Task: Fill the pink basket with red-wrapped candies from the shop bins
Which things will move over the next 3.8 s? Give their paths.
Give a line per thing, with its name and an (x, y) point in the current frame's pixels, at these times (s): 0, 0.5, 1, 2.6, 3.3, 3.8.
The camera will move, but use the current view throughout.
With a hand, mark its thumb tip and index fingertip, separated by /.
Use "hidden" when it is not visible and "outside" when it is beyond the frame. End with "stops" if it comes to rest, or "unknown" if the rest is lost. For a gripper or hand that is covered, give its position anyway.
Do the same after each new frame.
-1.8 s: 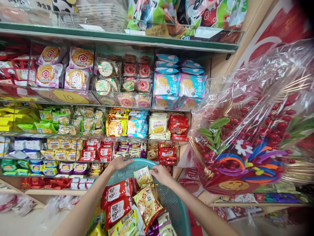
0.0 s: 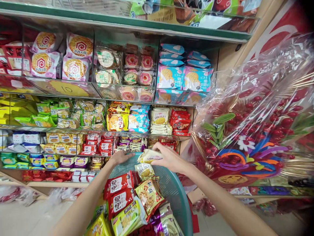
teal plastic basket of snacks: (140, 203) (141, 200) (141, 194) hidden (138, 202) (137, 206)
cream and yellow cracker packets: (150, 156) (146, 168) (146, 169) hidden (144, 168) (146, 168)
cream and yellow cracker packets: hidden (160, 117) (160, 117) (158, 125) (160, 124) (154, 148)
right hand: (153, 163)/(153, 154) (149, 174)/(146, 163) (147, 155)/(150, 153) (165, 131)/(163, 129) (164, 129)/(165, 128) (161, 155)/(161, 153)

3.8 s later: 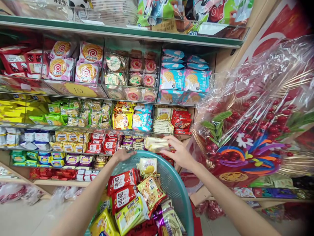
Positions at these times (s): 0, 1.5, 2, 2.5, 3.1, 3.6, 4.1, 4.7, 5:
teal plastic basket of snacks: (140, 201) hidden (135, 184) (144, 196) (146, 201) (145, 194) (144, 192) (143, 189) (139, 184)
cream and yellow cracker packets: (157, 144) (142, 169) (146, 169) (147, 173) (151, 170) stops
cream and yellow cracker packets: hidden (162, 116) (162, 116) (162, 116) (162, 116) (162, 116) (159, 115) (162, 115) (165, 129)
right hand: (163, 150)/(164, 148) (143, 165)/(144, 167) (147, 165)/(144, 162) (150, 175)/(148, 168) (154, 166)/(153, 164) (154, 150)/(150, 150) (165, 115)/(161, 108) (167, 117)/(163, 117) (168, 133)/(166, 129)

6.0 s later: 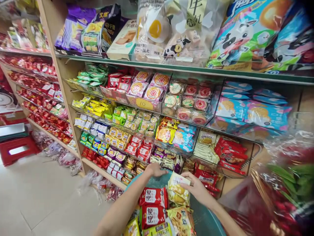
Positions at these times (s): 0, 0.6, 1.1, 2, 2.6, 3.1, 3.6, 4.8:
teal plastic basket of snacks: (169, 213) (174, 218) (173, 191) (171, 201) (170, 202) (171, 204) (170, 205) (171, 199)
cream and yellow cracker packets: (179, 185) (181, 194) (178, 190) (177, 188) (176, 187) (176, 188) (175, 187) (176, 185)
left hand: (169, 172)/(160, 171) (173, 173)/(164, 175) (171, 168)/(163, 171) (170, 168)/(161, 171) (170, 168)/(161, 171) (169, 168)/(159, 171) (168, 168)/(158, 170) (169, 165)/(159, 168)
right hand: (181, 184)/(180, 179) (185, 192)/(183, 185) (213, 143)/(209, 139) (212, 138)/(209, 131) (209, 137)/(209, 132) unknown

